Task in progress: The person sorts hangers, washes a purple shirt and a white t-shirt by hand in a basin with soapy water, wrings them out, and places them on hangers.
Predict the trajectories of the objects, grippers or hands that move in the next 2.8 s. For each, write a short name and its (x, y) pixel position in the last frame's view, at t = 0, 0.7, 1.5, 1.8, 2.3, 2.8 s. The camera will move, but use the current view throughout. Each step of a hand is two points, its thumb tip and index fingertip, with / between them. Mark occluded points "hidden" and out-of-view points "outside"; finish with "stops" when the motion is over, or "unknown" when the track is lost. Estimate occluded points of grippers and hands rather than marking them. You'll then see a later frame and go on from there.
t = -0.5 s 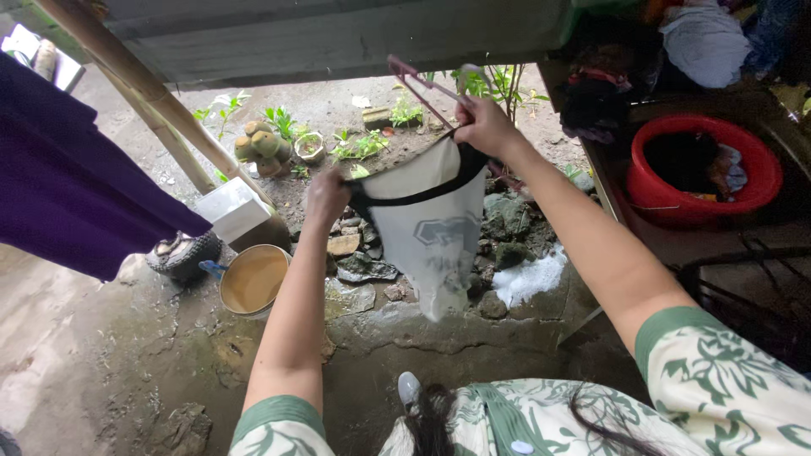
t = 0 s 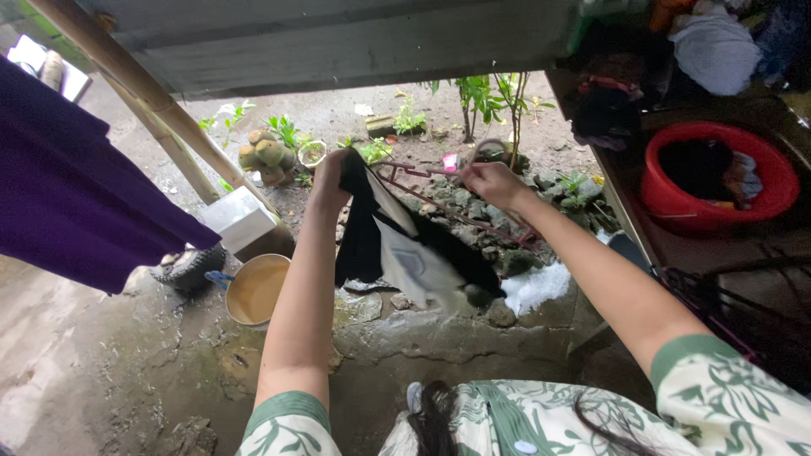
white t-shirt with black sleeves: (403, 247) (378, 221) (403, 230) (397, 220) (407, 213) (411, 222)
pink clothes hanger: (450, 190) (424, 147) (387, 134) (394, 144) (389, 130) (391, 137)
left hand: (348, 152)/(356, 156) (387, 147)/(376, 151) (338, 153)/(320, 152) (342, 160)/(328, 157) (330, 162)/(316, 148) (367, 150)/(368, 151)
right hand: (461, 173)/(465, 183) (428, 125)/(439, 121) (465, 170)/(486, 171) (458, 156)/(461, 155) (431, 135)/(433, 134) (449, 127)/(426, 118)

